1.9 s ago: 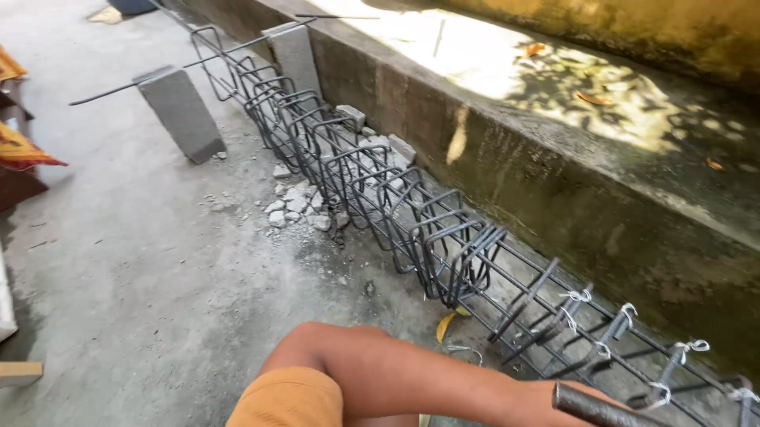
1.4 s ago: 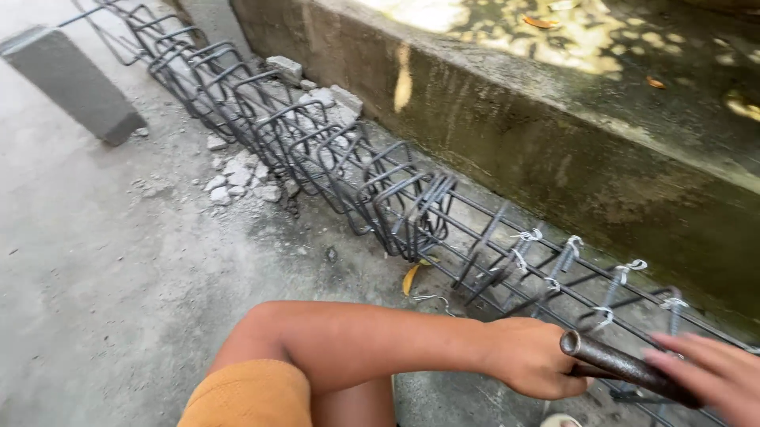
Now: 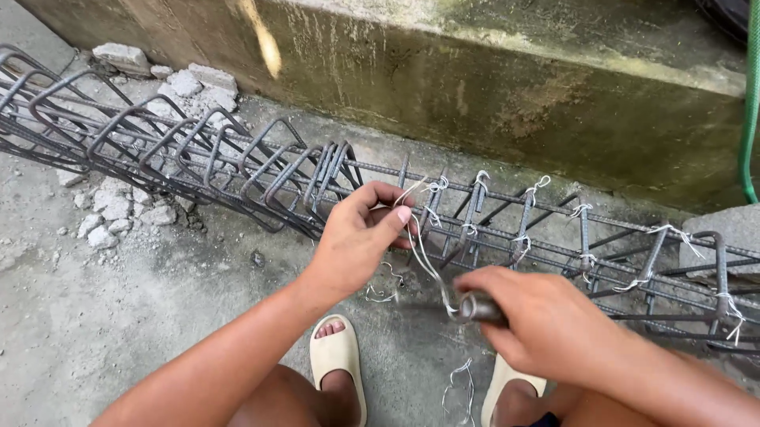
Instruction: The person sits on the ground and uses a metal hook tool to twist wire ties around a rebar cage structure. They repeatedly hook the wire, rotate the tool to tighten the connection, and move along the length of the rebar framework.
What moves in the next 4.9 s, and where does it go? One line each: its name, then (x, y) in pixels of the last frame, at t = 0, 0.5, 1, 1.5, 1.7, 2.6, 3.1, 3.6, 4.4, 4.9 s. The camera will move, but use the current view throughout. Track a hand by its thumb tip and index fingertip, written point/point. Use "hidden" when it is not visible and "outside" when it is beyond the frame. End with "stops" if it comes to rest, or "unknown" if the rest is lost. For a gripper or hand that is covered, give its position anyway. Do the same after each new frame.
metal hook tool with pipe handle: (473, 304) (480, 326) (479, 328) (476, 345) (475, 346) (474, 334) (480, 331) (496, 302) (492, 326) (508, 319)
folded silver tie wire: (422, 249) (452, 291) (455, 307) (452, 323) (457, 330) (439, 318) (448, 320) (480, 296) (478, 302) (477, 305)
left hand: (404, 218)/(409, 204) (442, 271)/(446, 230) (421, 303)/(420, 291) (424, 322)/(431, 293) (424, 349)/(435, 331) (416, 420)/(404, 409) (440, 342)/(434, 307) (464, 297)/(445, 293) (466, 324)/(439, 337) (464, 312)/(452, 299)
right hand: (482, 331)/(462, 289) (490, 335)/(493, 321) (486, 346)/(503, 331) (496, 358)/(501, 344) (498, 354)/(504, 343) (490, 344)/(498, 333) (496, 342)/(499, 334) (498, 316)/(498, 323) (494, 345)/(498, 337) (505, 322)/(507, 334)

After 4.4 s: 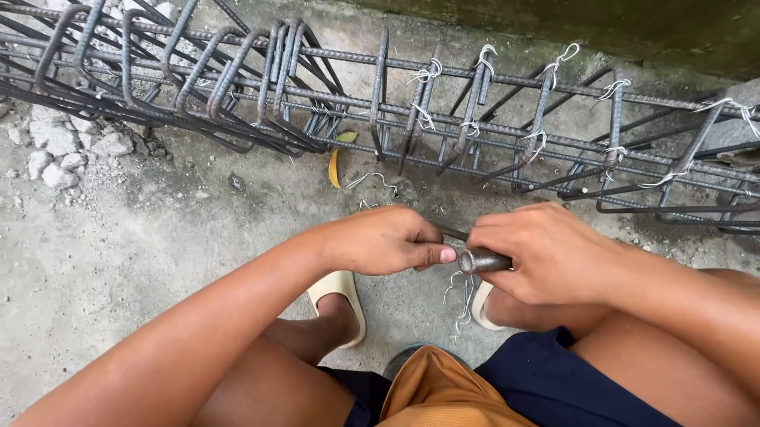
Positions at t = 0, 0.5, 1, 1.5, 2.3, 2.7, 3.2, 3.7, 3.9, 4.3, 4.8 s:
metal hook tool with pipe handle: (477, 251) (496, 244) (475, 249) (508, 209) (493, 224) (470, 235) (475, 242) (505, 241) (515, 237) (521, 234) (506, 230)
folded silver tie wire: (460, 227) (458, 231) (445, 247) (455, 210) (454, 189) (442, 169) (361, 104) (358, 104) hidden hidden hidden
square rebar stirrup: (379, 95) (379, 95) (379, 95) (379, 95) (379, 95) (379, 95) (379, 95) (379, 95) (379, 95) (379, 95) (355, 124)
left hand: (446, 257)/(416, 273) (444, 241)/(430, 227) (426, 235)/(407, 242) (423, 213)/(418, 217) (421, 185)/(416, 186) (412, 155)/(409, 156) (330, 104)/(336, 84) (322, 83)/(321, 75) (335, 96)/(333, 95) (328, 84)/(325, 83) (346, 103)/(337, 105)
right hand: (481, 273)/(485, 263) (491, 248)/(495, 260) (468, 265)/(492, 268) (492, 227)/(505, 226) (492, 233)/(485, 197) (462, 246)/(448, 217) (467, 255)/(437, 188) (498, 253)/(462, 201) (507, 250)/(481, 223) (513, 243)/(493, 226) (500, 242)/(487, 223)

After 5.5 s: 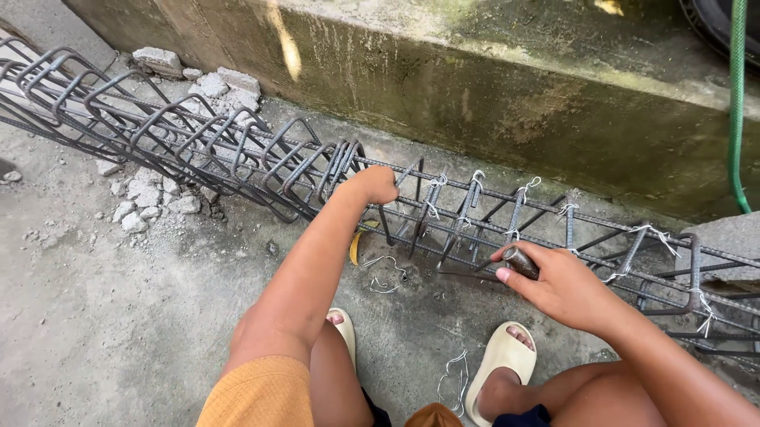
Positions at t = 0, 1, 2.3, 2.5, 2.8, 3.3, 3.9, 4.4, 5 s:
metal hook tool with pipe handle: (508, 268) (504, 243) (496, 241) (496, 237) (490, 236) (491, 201) (493, 186) (487, 175) (427, 226)
folded silver tie wire: (401, 199) hidden (397, 207) (398, 205) (394, 209) (380, 201) (386, 194) (377, 185) (377, 174)
square rebar stirrup: (395, 197) (386, 186) (406, 189) (409, 188) (403, 188) (394, 184) (411, 180) stops
left hand: (396, 191)/(386, 195) (408, 220)/(382, 188) (382, 197)/(375, 187) (383, 206)/(377, 177) (384, 209)/(371, 183) (362, 194)/(364, 187) (377, 194)/(371, 185) (375, 189)/(374, 188) (374, 181)/(368, 170)
right hand: (502, 275)/(498, 260) (513, 241)/(507, 233) (514, 265)/(502, 242) (515, 258)/(504, 235) (515, 259)/(496, 232) (524, 216)/(501, 191) (514, 178)/(521, 174) (506, 154)/(512, 157) (459, 269)/(440, 257)

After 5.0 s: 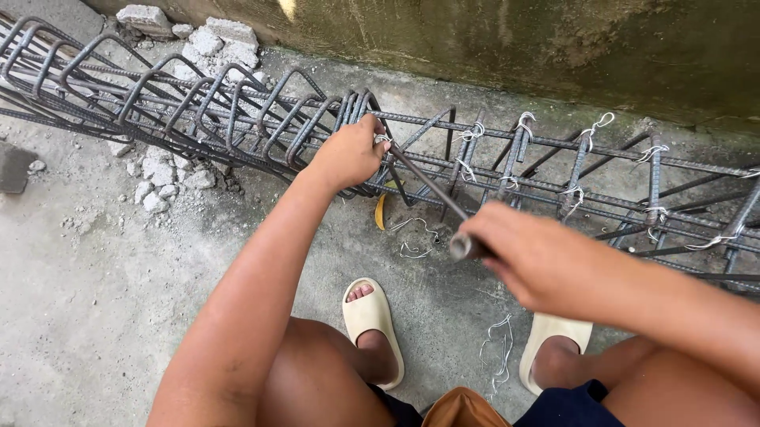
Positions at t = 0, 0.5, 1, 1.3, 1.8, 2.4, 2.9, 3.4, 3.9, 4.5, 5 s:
metal hook tool with pipe handle: (449, 204) (413, 239) (408, 233) (401, 250) (407, 252) (423, 249) (428, 252) (439, 259) (448, 235) (450, 224) (443, 232)
folded silver tie wire: (382, 140) (390, 144) (399, 146) (395, 145) (382, 157) (387, 159) (389, 166) (388, 155) (384, 158) (385, 165) (385, 172)
square rebar stirrup: (416, 148) (416, 148) (416, 148) (416, 148) (416, 148) (416, 148) (416, 148) (421, 149) (417, 167) (415, 169) (422, 173)
left hand: (382, 146)/(374, 134) (386, 150)/(378, 135) (380, 182)/(393, 137) (438, 247)/(417, 237) (435, 256)/(413, 251) (405, 269)/(426, 243) (396, 231)/(414, 189) (385, 153)/(388, 150) (381, 158)/(394, 146) (390, 157)/(403, 165) (361, 168)/(364, 183)
right hand: (493, 254)/(468, 242) (433, 311)/(404, 272) (415, 326)/(398, 257) (403, 339)/(389, 252) (450, 334)/(384, 297) (428, 307)/(426, 289) (455, 314)/(438, 306) (468, 320)/(450, 292) (531, 311)/(468, 245) (519, 269)/(459, 238) (491, 293)/(468, 260)

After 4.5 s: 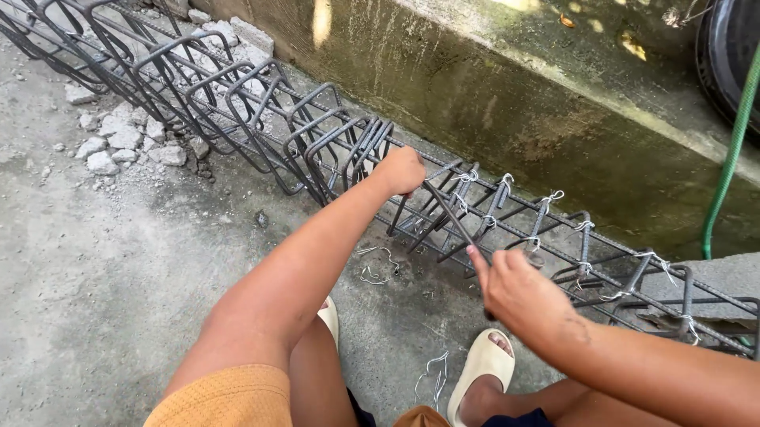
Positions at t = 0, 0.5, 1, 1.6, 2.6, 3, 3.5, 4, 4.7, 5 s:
metal hook tool with pipe handle: (463, 235) (456, 241) (453, 241) (444, 249) (451, 231) (446, 232) (454, 233) (442, 240) (441, 226) (442, 222)
folded silver tie wire: (419, 177) (421, 181) (416, 175) (405, 178) (411, 174) (413, 168) (420, 178) (429, 170) (427, 161) (429, 159)
square rebar stirrup: (425, 192) (429, 198) (434, 194) (437, 203) (437, 189) (440, 185) (442, 189) (440, 188) (434, 177) (436, 175)
left hand: (412, 176)/(418, 186) (379, 179)/(375, 193) (400, 201)/(408, 216) (402, 220)/(410, 224) (406, 182)/(423, 191) (414, 184)/(431, 195) (434, 188)/(444, 200) (430, 193)/(442, 195) stops
right hand: (511, 279)/(469, 247) (488, 295)/(469, 267) (486, 298)/(466, 262) (474, 307)/(456, 266) (487, 289)/(464, 251) (472, 290)/(452, 253) (484, 312)/(466, 254) (453, 304)/(455, 275) (450, 296)/(446, 264) (453, 286)/(463, 274)

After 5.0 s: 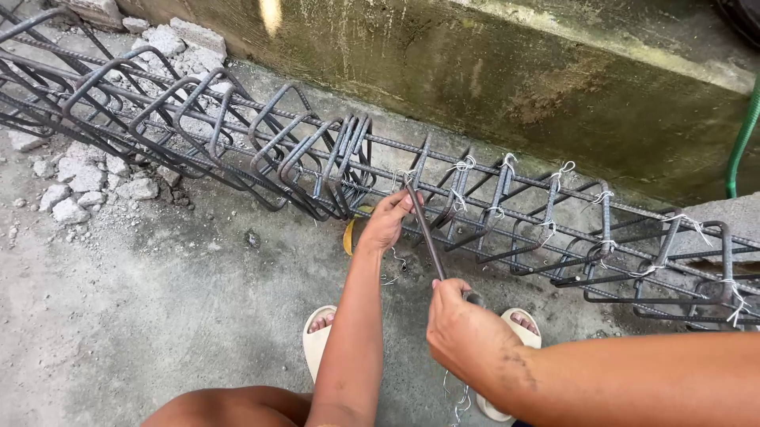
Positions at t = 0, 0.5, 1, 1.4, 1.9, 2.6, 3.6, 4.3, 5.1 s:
metal hook tool with pipe handle: (431, 249) (396, 206) (414, 252) (419, 270) (419, 269) (422, 273) (410, 116) (487, 142) (555, 164)
folded silver tie wire: (405, 177) (412, 171) (403, 190) (410, 188) (410, 188) (416, 188) (428, 178) (438, 187) (446, 194)
square rebar stirrup: (417, 178) (431, 179) (416, 195) (422, 190) (417, 193) stops
left hand: (412, 201)/(420, 198) (394, 200)/(399, 196) (370, 190)/(374, 195) (462, 145)/(451, 141) (434, 156)/(430, 157) (434, 155)/(426, 159) (437, 152)/(431, 153) (443, 157)/(434, 162) (437, 152)/(434, 154)
right hand: (455, 325)/(464, 306) (413, 310)/(420, 299) (428, 335)/(445, 329) (432, 346)/(447, 340) (472, 349)/(448, 334) (427, 349)/(429, 326) (333, 79)/(407, 91) unknown

